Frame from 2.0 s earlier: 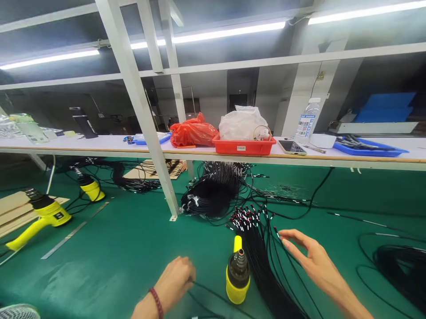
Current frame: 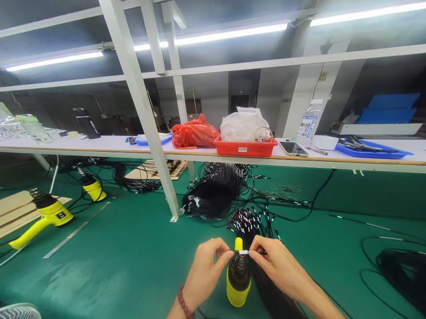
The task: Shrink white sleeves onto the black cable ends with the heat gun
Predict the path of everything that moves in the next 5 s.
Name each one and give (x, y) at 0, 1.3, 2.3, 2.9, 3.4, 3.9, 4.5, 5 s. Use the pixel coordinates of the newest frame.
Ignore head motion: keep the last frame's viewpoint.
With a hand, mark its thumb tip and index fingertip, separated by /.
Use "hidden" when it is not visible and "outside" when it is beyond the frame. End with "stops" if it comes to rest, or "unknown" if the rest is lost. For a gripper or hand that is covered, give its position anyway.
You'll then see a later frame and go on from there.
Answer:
black cable with white sleeve: (243, 253) (241, 253) (242, 250) (277, 234) (277, 234) hidden hidden hidden
black cable with white sleeve: hidden hidden hidden hidden (198, 293) (204, 280) (196, 281) (190, 314)
left hand: (231, 250)/(230, 259) (229, 250)/(227, 262) (230, 248)/(228, 259) (199, 306)/(204, 303) (192, 296)/(196, 297) (201, 276)/(197, 285) (196, 279)/(194, 286) outside/(190, 301)
right hand: (251, 250)/(255, 262) (252, 251)/(255, 264) (251, 248)/(256, 263) (272, 255)/(270, 245) (281, 242)/(277, 238) (287, 305)/(277, 299) outside outside

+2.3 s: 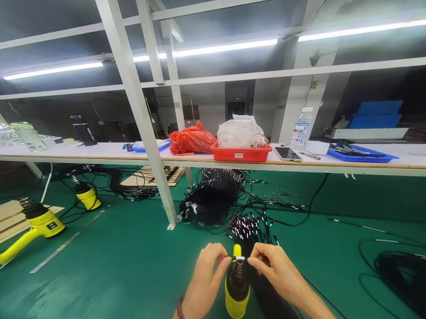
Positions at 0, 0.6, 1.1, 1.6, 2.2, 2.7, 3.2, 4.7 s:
black cable with white sleeve: (240, 258) (276, 240) (276, 240) hidden hidden hidden hidden hidden
black cable with white sleeve: hidden hidden (195, 305) (202, 290) (193, 292) outside outside (243, 264)
left hand: (228, 255)/(227, 267) outside/(202, 317) (189, 309)/(194, 310) (199, 287)/(195, 296) (193, 290)/(191, 297) outside/(187, 314) outside (227, 259)/(222, 284)
right hand: (249, 255)/(255, 270) (271, 262)/(269, 251) (279, 248)/(275, 244) (286, 314)/(276, 308) outside outside outside (248, 259)/(258, 275)

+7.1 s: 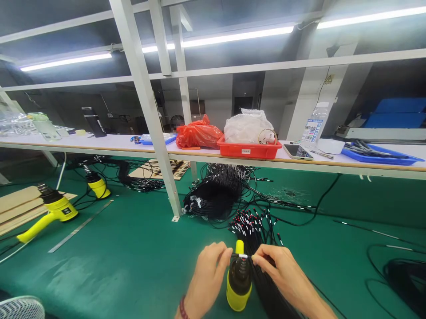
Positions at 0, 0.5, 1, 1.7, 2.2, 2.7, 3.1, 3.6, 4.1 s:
black cable with white sleeve: (243, 256) (244, 256) (280, 240) (280, 240) (280, 240) (280, 240) (280, 240) hidden hidden
black cable with white sleeve: hidden hidden hidden (202, 300) (246, 287) (246, 260) (245, 255) stops
left hand: (229, 249)/(228, 267) (231, 250)/(229, 266) outside/(206, 296) (201, 303)/(202, 307) (250, 286)/(237, 293) (232, 254)/(228, 274) (234, 253)/(231, 266) stops
right hand: (253, 253)/(259, 272) (254, 252)/(260, 272) (287, 251)/(283, 243) (292, 258)/(286, 251) unknown

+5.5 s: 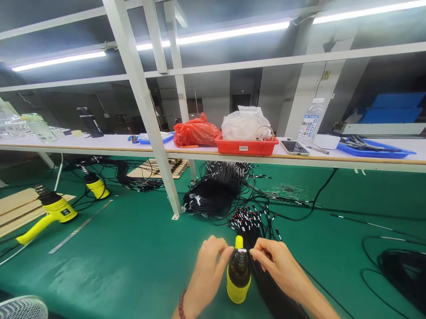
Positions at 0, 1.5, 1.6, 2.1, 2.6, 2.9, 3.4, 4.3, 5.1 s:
black cable with white sleeve: hidden outside outside outside (245, 285) (244, 268) (242, 251) stops
left hand: (230, 245)/(229, 261) outside outside outside (223, 286)/(224, 293) (225, 267)/(224, 285) (230, 244)/(226, 266) (230, 246)/(228, 267) (232, 249)/(233, 254)
right hand: (251, 247)/(257, 266) outside outside outside (254, 284)/(264, 301) (249, 262)/(259, 274) (249, 247)/(257, 259) (251, 248)/(252, 260) (254, 249)/(254, 257)

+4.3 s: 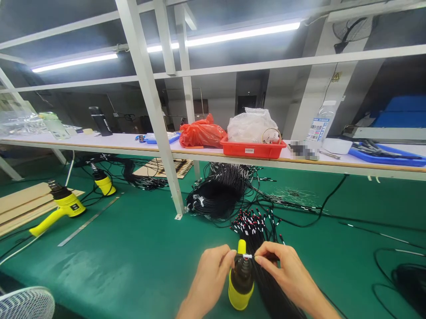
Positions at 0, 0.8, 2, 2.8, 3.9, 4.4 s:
black cable with white sleeve: (247, 256) (248, 254) (246, 257) (246, 256) (241, 281) (242, 292)
left hand: (233, 250)/(231, 272) (236, 254)/(237, 258) (232, 244)/(226, 276) (233, 250)/(229, 272) (226, 267)/(225, 294) (223, 270)/(222, 315)
right hand: (256, 254)/(256, 266) (259, 254)/(258, 263) (257, 251)/(263, 276) (255, 252)/(257, 266) (252, 274)/(266, 311) (252, 283)/(268, 313)

